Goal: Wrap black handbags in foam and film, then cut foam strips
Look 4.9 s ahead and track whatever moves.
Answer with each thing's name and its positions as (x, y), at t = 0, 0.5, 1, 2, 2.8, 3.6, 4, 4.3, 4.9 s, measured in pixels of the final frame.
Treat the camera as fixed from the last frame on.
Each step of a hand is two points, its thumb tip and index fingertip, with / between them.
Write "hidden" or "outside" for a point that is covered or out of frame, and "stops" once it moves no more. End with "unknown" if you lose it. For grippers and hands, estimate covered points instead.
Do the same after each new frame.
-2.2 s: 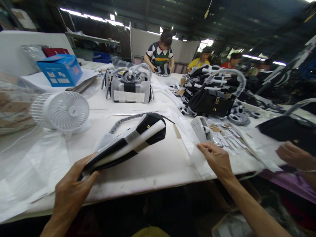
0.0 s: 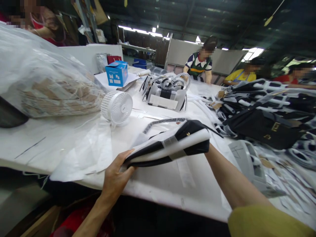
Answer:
black handbag wrapped in foam: (168, 145) (178, 143) (177, 165) (181, 162) (184, 163) stops
translucent film strip: hidden (166, 172) (163, 202) (158, 194) (165, 187) (163, 196) (161, 202) (161, 199) (161, 200)
left hand: (132, 163)/(132, 152) (141, 160)/(144, 150) (157, 177)/(164, 170) (161, 176)/(168, 168) (158, 173)/(167, 167) (156, 170)/(166, 163) (159, 171)/(165, 167) (157, 181)/(166, 169) (163, 174)/(165, 172)

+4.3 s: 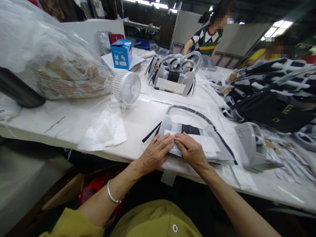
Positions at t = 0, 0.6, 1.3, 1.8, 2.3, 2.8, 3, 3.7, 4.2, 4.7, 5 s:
translucent film strip: (170, 166) (171, 166) (171, 158) (170, 171) (175, 149) (175, 143) (176, 142) (176, 141) (177, 135) stops
left hand: (167, 152)/(175, 144) (172, 147)/(174, 146) (171, 149)/(173, 147) (172, 149)/(173, 147) (171, 148)/(173, 147) (175, 153)/(173, 148) (174, 149)/(173, 147) (173, 145)/(177, 144) (177, 154)/(183, 147) stops
right hand: (177, 143)/(173, 141) (177, 147)/(172, 145) (175, 169)/(168, 157) (176, 166)/(170, 161) (179, 152)/(174, 154) (173, 140)/(174, 144) (171, 138)/(174, 140) (172, 136)/(175, 138) (197, 122)/(196, 122) (278, 158)/(275, 164) (270, 150)/(268, 155)

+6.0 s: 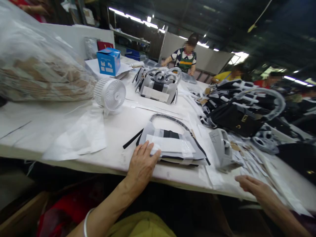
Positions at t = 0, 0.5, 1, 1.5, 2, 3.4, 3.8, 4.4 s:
translucent film strip: (157, 140) (157, 141) (153, 147) (157, 141) stops
piece of clear tape: (234, 179) (156, 153) (151, 145) (154, 140) hidden hidden hidden hidden
left hand: (154, 157)/(160, 151) (153, 158)/(159, 151) (154, 156)/(159, 149) (153, 156)/(159, 149) (156, 163)/(158, 148) (160, 146)/(163, 131) (161, 145)/(163, 134) (146, 126)/(145, 125)
right hand: (236, 175)/(239, 181) (159, 157)/(164, 156) (155, 148)/(156, 145) (153, 146)/(154, 134) (175, 124)/(174, 120) (178, 157)/(173, 145) (177, 156)/(174, 140) (181, 136)/(178, 132)

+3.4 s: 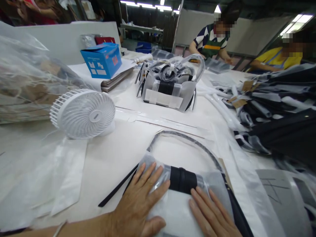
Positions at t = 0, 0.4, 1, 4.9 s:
black handbag wrapped in foam: (182, 201) (180, 206) (180, 213) (175, 211)
left hand: (161, 218)/(169, 184) (164, 216)/(169, 185) (143, 163)/(143, 158) unknown
right hand: (198, 236)/(188, 207) outside/(190, 205) (205, 197)/(199, 175) outside

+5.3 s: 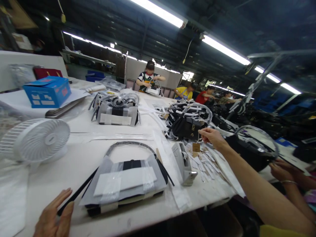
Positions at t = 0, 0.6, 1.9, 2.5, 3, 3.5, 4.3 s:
paper hang tag with string: (196, 148) outside (113, 175) (112, 164) (112, 157) (111, 152) (95, 157)
left hand: (71, 203)/(68, 190) (147, 222)/(149, 204) (96, 163)/(98, 167) (101, 163)/(105, 162) (96, 163)/(97, 163) (93, 158)/(91, 158) (96, 152)/(94, 153)
right hand: (197, 131)/(201, 134) (130, 186)/(141, 197) (107, 158)/(112, 159) (106, 163)/(111, 163) (110, 164)/(110, 162) (112, 156)/(115, 153) (92, 159)/(97, 162)

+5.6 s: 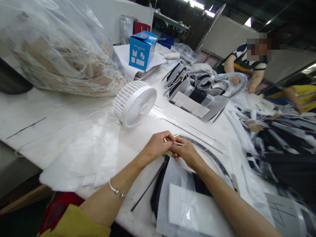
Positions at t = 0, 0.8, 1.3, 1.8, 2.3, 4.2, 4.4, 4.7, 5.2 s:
paper hang tag with string: (169, 151) (168, 146) (165, 147) (161, 156) (155, 167) stops
coiled strap wrapped in film: hidden hidden hidden hidden hidden (259, 160) (283, 170) (236, 161) (187, 155)
left hand: (171, 143)/(173, 142) (169, 150)/(163, 150) (163, 149)/(156, 147) unknown
right hand: (167, 146)/(171, 144) (171, 145)/(169, 142) (172, 148)/(172, 149) (168, 150)/(166, 151) (182, 150)/(177, 146) (257, 161)/(259, 164) (274, 157)/(272, 166) (232, 162)/(238, 168) (194, 155)/(188, 147)

